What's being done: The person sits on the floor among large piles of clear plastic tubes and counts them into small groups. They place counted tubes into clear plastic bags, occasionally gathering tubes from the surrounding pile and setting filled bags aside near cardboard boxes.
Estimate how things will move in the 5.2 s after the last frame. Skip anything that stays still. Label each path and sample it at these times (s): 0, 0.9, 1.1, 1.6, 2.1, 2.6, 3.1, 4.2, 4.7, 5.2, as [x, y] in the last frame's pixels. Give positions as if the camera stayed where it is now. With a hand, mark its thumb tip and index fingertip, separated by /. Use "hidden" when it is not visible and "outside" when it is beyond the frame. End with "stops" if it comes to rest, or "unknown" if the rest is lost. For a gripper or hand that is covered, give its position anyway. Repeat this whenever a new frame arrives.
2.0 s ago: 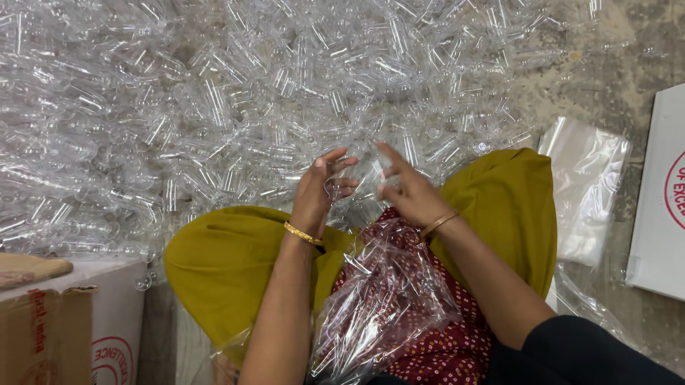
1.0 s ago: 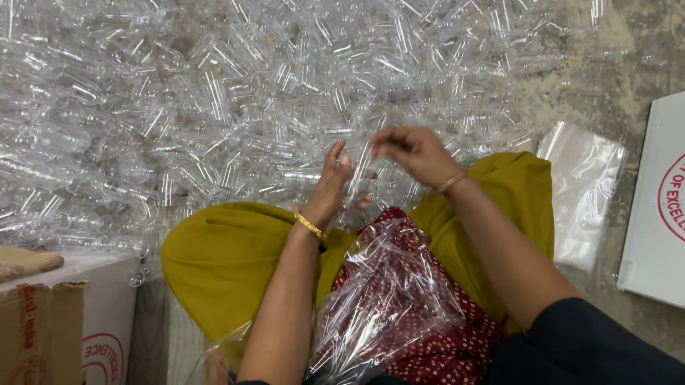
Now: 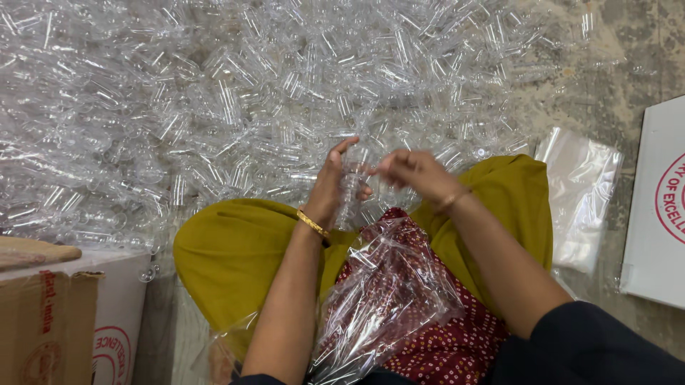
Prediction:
stack of clear plastic tubes: [352, 187] [321, 122] [331, 125] [347, 135] [339, 133] [334, 133] [357, 145] [347, 113] [366, 128] [354, 107]
clear plastic tube: hidden [414, 155] [419, 156] [422, 161] [425, 157] [447, 160] [419, 150] hidden hidden hidden
left hand: [332, 151]/[356, 139] [337, 145]/[310, 108] [337, 151]/[317, 111] [368, 151]/[353, 131] [363, 151]/[348, 123] [358, 150]/[344, 121] [370, 166]/[359, 132] [327, 153]/[319, 112] [324, 160]/[333, 124] [320, 154]/[319, 116]
right hand: [381, 170]/[379, 178] [411, 165]/[425, 149] [408, 163]/[424, 139] [411, 169]/[425, 144] [418, 170]/[435, 140] [443, 173]/[452, 141] [436, 161]/[439, 135] [410, 109]/[421, 85] [425, 114]/[419, 98] [416, 58]/[425, 42]

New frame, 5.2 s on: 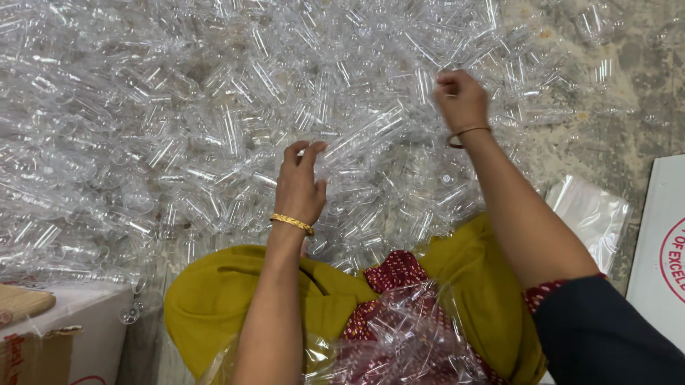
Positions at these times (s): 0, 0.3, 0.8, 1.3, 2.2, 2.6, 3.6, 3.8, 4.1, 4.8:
stack of clear plastic tubes: [362, 136] [365, 132] [351, 132] [369, 149] [384, 115] [389, 118] [367, 152] stops
clear plastic tube: [424, 86] [421, 83] [430, 115] [453, 145] hidden hidden hidden hidden hidden hidden
left hand: [323, 182]/[324, 144] [324, 180]/[323, 140] [317, 176]/[312, 135] [321, 182]/[328, 146] [386, 196]/[378, 157] [374, 173]/[375, 147] [352, 159]/[359, 139] [352, 159]/[359, 141] [347, 156]/[360, 143] [357, 157]/[361, 139]
right hand: [427, 87]/[438, 70] [408, 101]/[431, 76] [438, 141]/[438, 122] [461, 171]/[462, 132] [374, 212]/[383, 189] [379, 212]/[387, 185] [369, 230]/[373, 201] [367, 230]/[374, 201] [368, 231]/[372, 202] [370, 234]/[372, 207]

